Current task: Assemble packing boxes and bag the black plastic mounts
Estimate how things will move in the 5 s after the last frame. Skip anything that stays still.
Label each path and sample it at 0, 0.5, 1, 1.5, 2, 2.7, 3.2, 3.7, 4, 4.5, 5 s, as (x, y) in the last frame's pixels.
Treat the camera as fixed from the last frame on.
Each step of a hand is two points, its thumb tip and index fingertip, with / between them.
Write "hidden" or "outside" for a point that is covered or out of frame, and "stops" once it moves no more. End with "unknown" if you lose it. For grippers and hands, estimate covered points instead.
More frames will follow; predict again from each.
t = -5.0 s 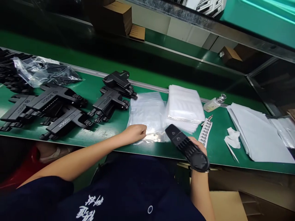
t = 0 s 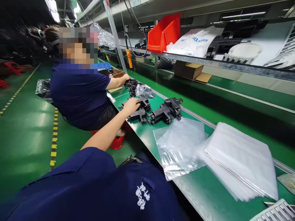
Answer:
black plastic mount: (137, 106) (137, 97) (184, 153) (192, 162) (195, 164) (179, 153) (181, 149) (191, 155) (190, 155) (185, 151) (183, 146)
left hand: (142, 105)/(142, 104) (142, 100)/(144, 102) (178, 150)/(188, 148) (189, 155)/(188, 148) (180, 157)/(190, 155) (171, 152)/(175, 141) (177, 135)/(179, 136) (182, 146)/(184, 138) (181, 148)/(183, 139) (180, 137)/(182, 138) (177, 131)/(179, 133)

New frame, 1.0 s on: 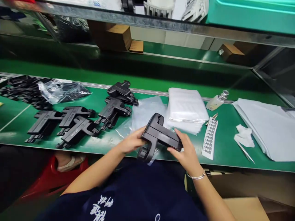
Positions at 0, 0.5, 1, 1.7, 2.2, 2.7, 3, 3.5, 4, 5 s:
black plastic mount: (158, 136) (169, 137) (170, 137) (153, 139) (154, 133) (164, 132) (163, 133) (157, 132) (153, 129) (172, 141)
left hand: (152, 140)/(158, 128) (163, 136)/(159, 127) (156, 141)/(163, 134) (146, 147)/(145, 131) (144, 126)/(146, 123) (153, 133)/(151, 122) (154, 135)/(151, 123) (147, 125)/(149, 123) (141, 122)/(144, 119) (169, 132)/(172, 121)
right hand: (167, 146)/(172, 128) (188, 139)/(182, 138) (188, 145)/(191, 139) (176, 138)/(173, 137) (172, 140)/(170, 136) (181, 134)/(177, 131) (179, 132)/(177, 135) (174, 134)/(172, 131) (177, 129)/(167, 134) (185, 139)/(179, 135)

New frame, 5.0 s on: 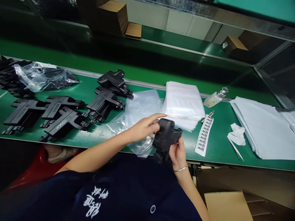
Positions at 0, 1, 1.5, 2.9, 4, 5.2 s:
black plastic mount: (166, 139) (144, 136) hidden (149, 124) (149, 130) (151, 131)
strip of barcode labels: (204, 135) (204, 135) (202, 140) (201, 140) (196, 136) (196, 136)
left hand: (163, 130)/(167, 118) (144, 119)/(152, 120) unknown
right hand: (180, 137)/(173, 133) (145, 144)/(152, 134) (198, 159)/(197, 152) (200, 154)/(204, 147) (156, 128)/(156, 133) (157, 127)/(158, 132)

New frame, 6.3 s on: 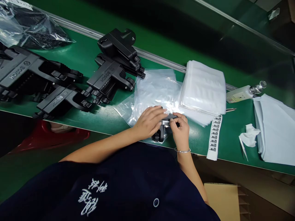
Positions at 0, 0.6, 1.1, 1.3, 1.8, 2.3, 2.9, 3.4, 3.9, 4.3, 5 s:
left hand: (160, 122)/(167, 116) (157, 128)/(164, 125) (156, 128)/(163, 125) (156, 128)/(163, 124) (157, 128)/(164, 123) (157, 128)/(163, 123) stops

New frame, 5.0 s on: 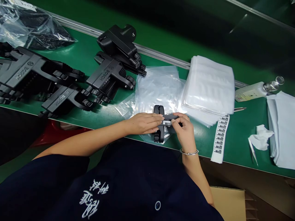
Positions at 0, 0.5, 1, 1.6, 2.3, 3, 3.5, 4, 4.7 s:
black plastic mount: (165, 122) (165, 122) (165, 121) (165, 121) (167, 123) (167, 121) (168, 125) (169, 123) (185, 120)
small barcode sticker: (168, 123) (168, 123) (168, 123) (168, 123) (168, 124) (169, 123) (169, 124) (170, 124) (195, 122)
left hand: (158, 129)/(163, 124) (158, 129)/(164, 124) (158, 129)/(164, 124) (158, 129)/(163, 124) (160, 130)/(167, 126) (153, 118)/(158, 111) (169, 122)/(167, 121) (165, 121)/(163, 119) (166, 144)/(171, 129)
right hand: (173, 120)/(174, 127) (173, 120)/(174, 127) (173, 120)/(174, 127) (173, 120)/(173, 127) (178, 128)/(177, 117) (176, 130)/(174, 121) (175, 132)/(177, 121) (176, 132)/(177, 122) (198, 137)/(200, 126)

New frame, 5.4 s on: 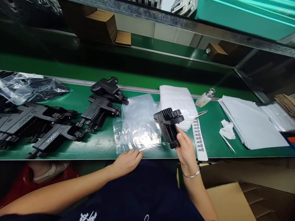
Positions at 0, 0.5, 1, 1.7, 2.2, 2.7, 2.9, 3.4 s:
black plastic mount: (169, 125) (167, 141) (164, 162) (158, 131) (157, 133) (150, 130) (152, 145) (157, 153)
clear plastic bag: (138, 128) (140, 122) (140, 122) (141, 123) (144, 124) (154, 136) (156, 153) (153, 150)
small barcode sticker: hidden hidden (171, 153) (161, 134) hidden hidden hidden hidden
left hand: (135, 155)/(142, 153) (143, 139)/(137, 144) (145, 140)/(145, 142) (147, 140)/(144, 143) (154, 134)/(151, 137) (178, 170)/(180, 167) (146, 148)/(155, 138) (151, 157)/(156, 126)

